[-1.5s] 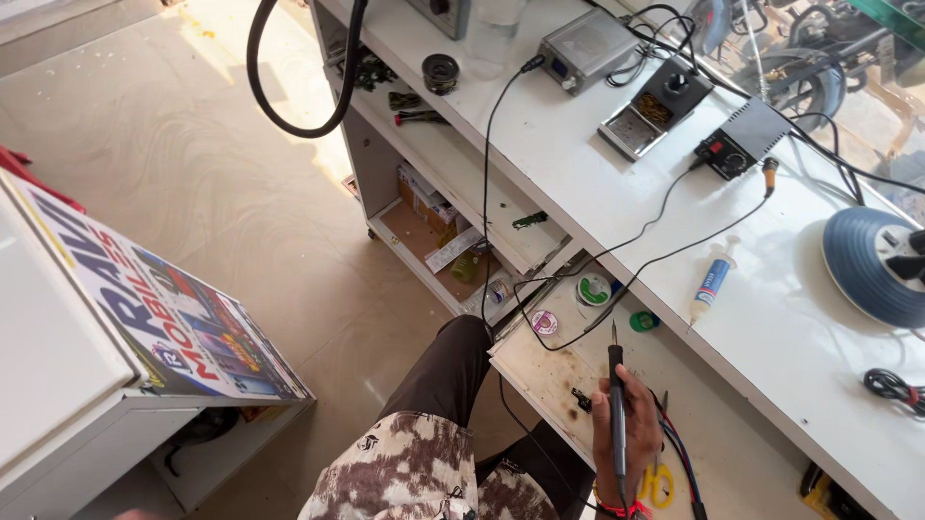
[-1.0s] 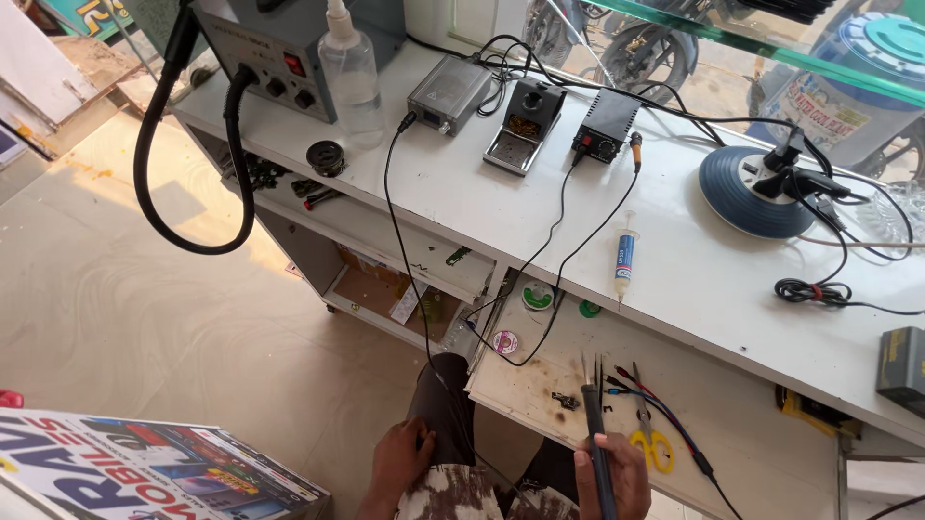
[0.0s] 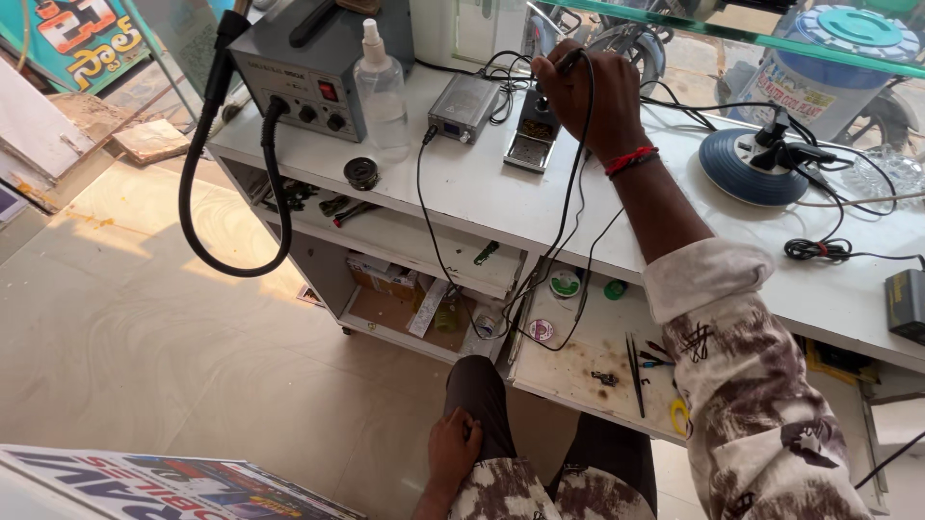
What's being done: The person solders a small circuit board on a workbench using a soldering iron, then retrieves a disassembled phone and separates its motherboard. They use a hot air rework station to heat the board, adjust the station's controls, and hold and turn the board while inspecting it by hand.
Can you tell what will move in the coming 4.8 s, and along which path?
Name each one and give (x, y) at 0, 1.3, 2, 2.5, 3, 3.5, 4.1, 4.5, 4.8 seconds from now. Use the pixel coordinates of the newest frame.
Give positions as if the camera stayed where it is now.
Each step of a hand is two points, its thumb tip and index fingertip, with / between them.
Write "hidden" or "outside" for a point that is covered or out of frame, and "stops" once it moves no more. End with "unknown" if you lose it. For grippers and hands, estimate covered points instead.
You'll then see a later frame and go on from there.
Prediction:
black-handled soldering iron: (561, 68) (532, 96) hidden hidden hidden hidden hidden hidden hidden
left hand: (483, 412)/(473, 417) outside outside outside outside outside outside outside outside
right hand: (533, 59)/(548, 75) (511, 106)/(530, 86) unknown

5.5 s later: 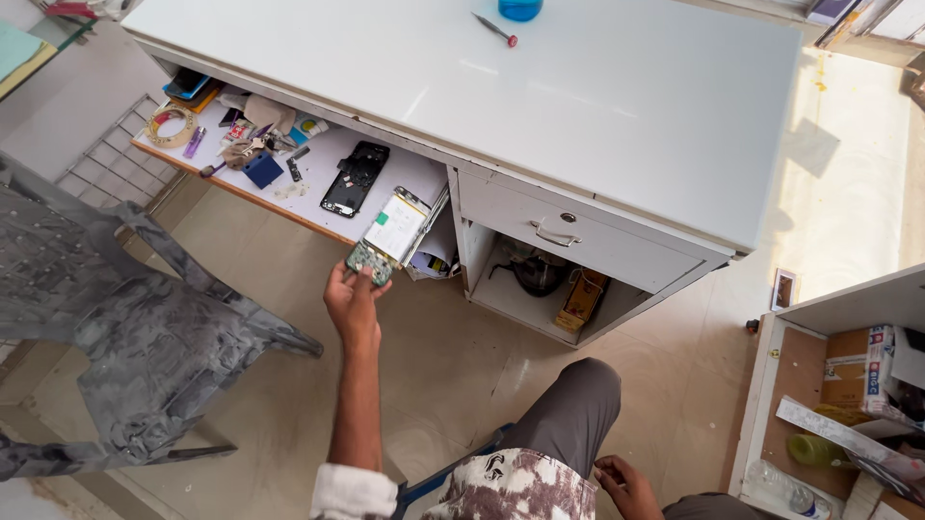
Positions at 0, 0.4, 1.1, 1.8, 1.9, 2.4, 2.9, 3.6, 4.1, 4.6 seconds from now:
opened phone body with white battery: (389, 235) (550, 389) outside outside outside outside outside outside outside outside
green phone motherboard: (370, 263) (514, 375) (689, 480) (689, 485) (688, 493) outside (676, 518) (667, 500) (664, 502) (674, 514)
left hand: (366, 263)/(358, 250) (503, 373)/(514, 355) outside/(716, 518) outside outside outside outside outside outside outside/(666, 516)
right hand: (586, 457)/(586, 449) (638, 455)/(630, 426) outside outside outside outside outside outside outside outside

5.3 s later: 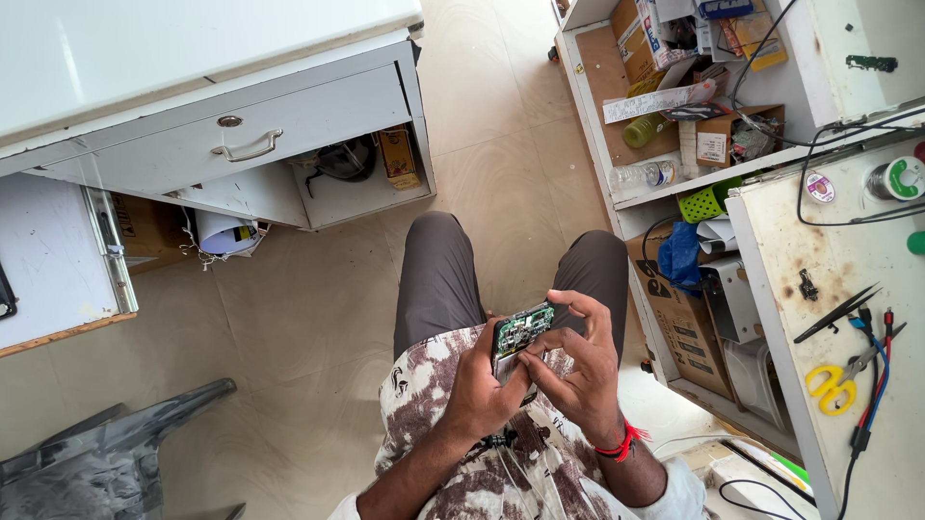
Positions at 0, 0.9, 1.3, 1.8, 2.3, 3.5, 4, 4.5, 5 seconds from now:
opened phone body with white battery: (520, 348) (512, 359) stops
green phone motherboard: (523, 328) (513, 323) (517, 323) (512, 319) (501, 318) (519, 334) (516, 358) (542, 319) (539, 315)
left hand: (528, 358)/(525, 329) (521, 353)/(524, 330) (523, 351)/(525, 331) (521, 349)/(524, 328) (502, 338)/(515, 333) (519, 350)/(525, 336) (512, 355)/(521, 337) (515, 352)/(523, 338) (523, 353)/(526, 332)
right hand: (522, 361)/(532, 347) (527, 352)/(536, 335) (534, 350)/(542, 341) (529, 348)/(536, 337) (529, 354)/(528, 337) (546, 337)/(559, 327) (544, 371)/(556, 374) (566, 338)/(586, 337) (556, 331)/(565, 305)

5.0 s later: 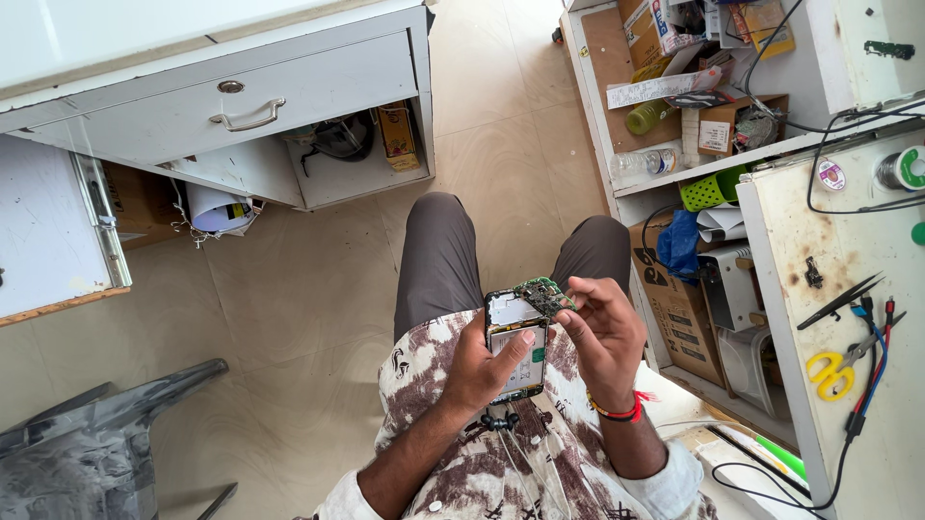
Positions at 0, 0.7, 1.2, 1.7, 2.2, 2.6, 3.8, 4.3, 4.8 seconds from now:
opened phone body with white battery: (516, 345) (511, 340) (515, 346) (300, 272) (43, 214) (48, 175) (37, 202) stops
green phone motherboard: (545, 298) (561, 290) (564, 279) (566, 254) (554, 247) (563, 250) (492, 280) (522, 299) (566, 320)
left hand: (529, 335)/(531, 315) (529, 335)/(527, 314) (532, 346)/(535, 320) (265, 269)/(266, 251) (55, 187)/outside (74, 168)/outside (332, 281)/(329, 275) (492, 279)/(531, 283) (543, 286)/(565, 286)
right hand: (562, 314)/(573, 288) (565, 307)/(575, 302) (566, 299)/(575, 297) (570, 269)/(575, 268) (559, 254)/(564, 253) (566, 252)/(569, 251) (504, 281)/(504, 275) (534, 317)/(535, 300) (587, 324)/(595, 313)

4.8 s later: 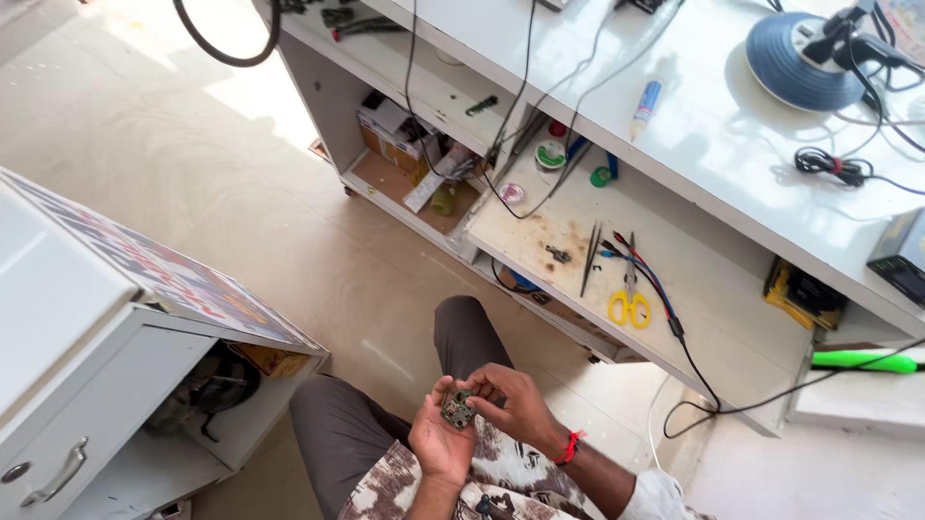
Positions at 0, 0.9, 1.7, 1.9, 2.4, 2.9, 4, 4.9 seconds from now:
green phone motherboard: (458, 409) outside (370, 387) (326, 344) (100, 222) (160, 14) outside outside
left hand: (424, 396)/(443, 380) outside/(339, 502) (363, 374)/(362, 363) (315, 332)/(315, 324) (68, 205)/(93, 208) outside/(169, 14) outside outside
right hand: (470, 401)/(470, 387) (436, 442)/(433, 437) (422, 383)/(416, 366) (401, 361)/(399, 352) (304, 229)/(308, 225) outside outside outside

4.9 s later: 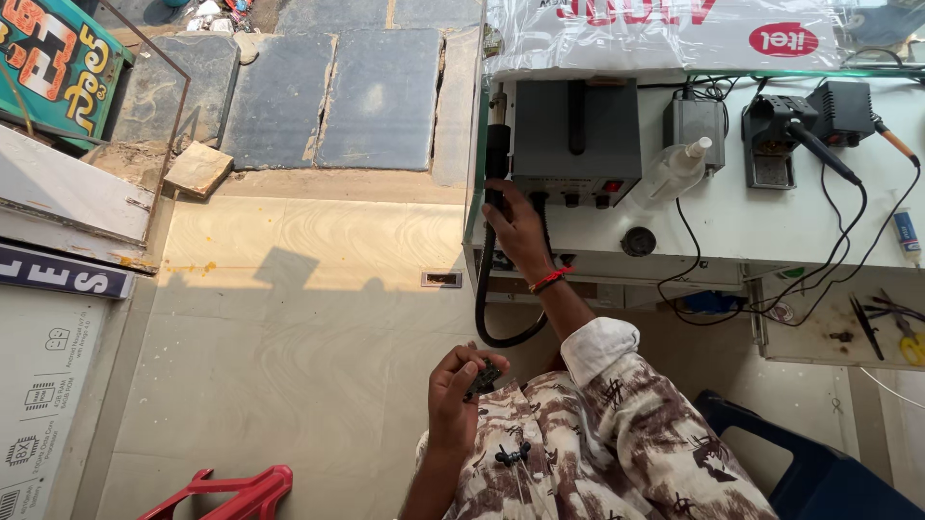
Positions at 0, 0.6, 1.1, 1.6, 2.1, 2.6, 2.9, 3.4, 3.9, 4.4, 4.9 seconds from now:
green phone motherboard: (481, 377) (439, 389) (440, 350) (470, 347) (499, 332) (515, 319) (505, 315) (497, 310) (502, 308) (516, 312) (512, 309)
black hot air gun with hose: (497, 162) (534, 203) (660, 265) (709, 316) (612, 339) (633, 327) (637, 329) (601, 368) (606, 361) (605, 360) (588, 368)
left hand: (472, 364)/(477, 369) (423, 393)/(428, 392) (413, 329)/(434, 333) (464, 354)/(455, 337) (497, 334)/(482, 315) (516, 326)/(510, 305) (504, 323)/(489, 300) (491, 315)/(488, 304) (489, 317)/(488, 306) (500, 321)/(495, 314) (498, 319)/(492, 314)
right hand: (483, 206)/(485, 184) (526, 281)/(523, 230) (608, 358)/(655, 317) (673, 394)/(731, 340) (585, 386)/(617, 358) (603, 376)/(637, 346) (623, 389)/(646, 348) (612, 407)/(621, 383) (615, 398)/(624, 374) (613, 395)/(624, 375) (600, 405)/(608, 381)

